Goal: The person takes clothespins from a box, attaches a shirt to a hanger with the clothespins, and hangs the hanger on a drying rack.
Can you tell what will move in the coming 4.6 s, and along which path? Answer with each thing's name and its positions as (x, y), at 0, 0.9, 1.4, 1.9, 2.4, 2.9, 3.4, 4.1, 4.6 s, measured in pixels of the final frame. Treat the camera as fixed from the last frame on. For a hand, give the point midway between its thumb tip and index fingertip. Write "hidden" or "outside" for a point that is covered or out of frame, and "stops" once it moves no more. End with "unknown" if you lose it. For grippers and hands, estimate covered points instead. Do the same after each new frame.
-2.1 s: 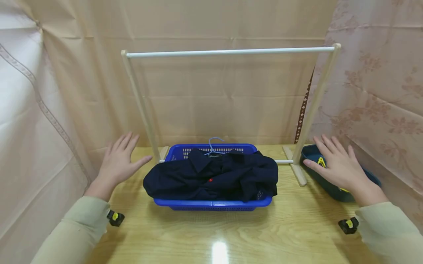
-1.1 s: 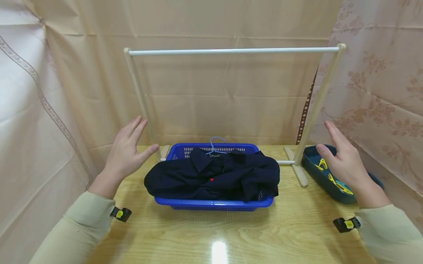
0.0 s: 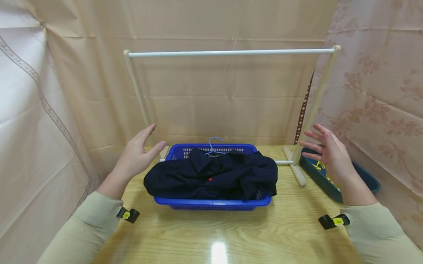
left hand: (160, 134) (174, 144) (177, 152) (179, 157) (176, 161) (176, 165) (175, 167) (170, 169) (167, 169)
right hand: (319, 130) (301, 139) (288, 146) (282, 150) (281, 150) (278, 153) (277, 155) stops

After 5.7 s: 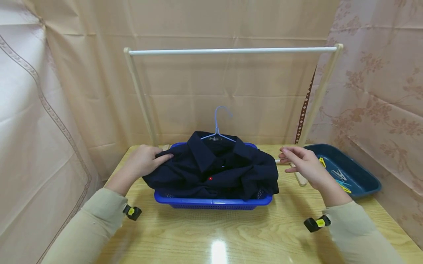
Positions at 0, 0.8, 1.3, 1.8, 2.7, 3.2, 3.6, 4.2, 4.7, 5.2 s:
dark navy shirt: (213, 169) (214, 161) (216, 156) stops
blue wire hanger: (217, 133) (214, 119) (210, 109) stops
left hand: (165, 159) (159, 155) stops
right hand: (282, 151) (284, 149) (291, 145) (305, 138) (315, 141) (319, 143) (322, 146) (327, 155) (327, 164) (327, 170)

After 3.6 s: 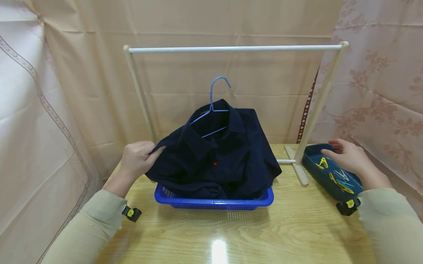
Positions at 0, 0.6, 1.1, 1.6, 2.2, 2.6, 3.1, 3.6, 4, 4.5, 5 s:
right hand: (325, 146) (329, 155) (329, 164) (329, 171) (329, 175) (329, 178) (333, 178) (336, 181) (336, 180) (339, 179) (332, 179)

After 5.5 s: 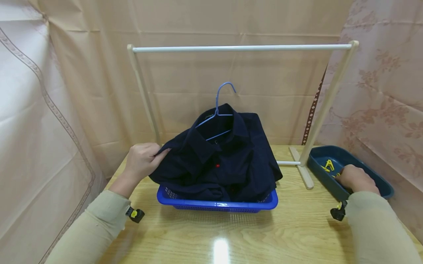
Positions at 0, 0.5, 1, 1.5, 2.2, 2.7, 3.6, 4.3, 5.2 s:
yellow clothespin: (338, 176) (342, 169) (345, 158) (343, 147) (333, 140) (323, 140) (294, 143) (281, 142) (270, 143)
right hand: (337, 181) (341, 171) (346, 156) (343, 143) (335, 139) (325, 141) (296, 144) (283, 144) (273, 146)

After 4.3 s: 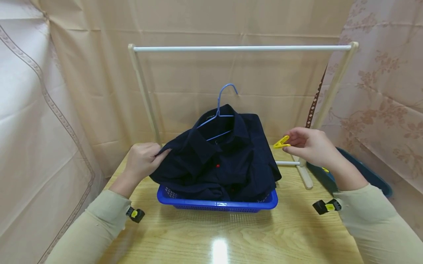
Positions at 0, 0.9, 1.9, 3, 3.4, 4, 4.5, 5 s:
yellow clothespin: (282, 142) (271, 143) (256, 142) (230, 138) (221, 133) (202, 132) (194, 136) (189, 140)
right hand: (284, 144) (275, 146) (260, 144) (233, 140) (224, 135) (207, 133) (197, 138) (192, 143)

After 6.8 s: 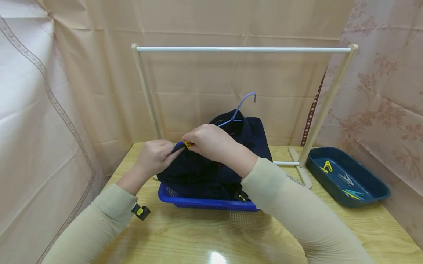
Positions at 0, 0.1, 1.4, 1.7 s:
right hand: (187, 147) (188, 147) (212, 136) (228, 131)

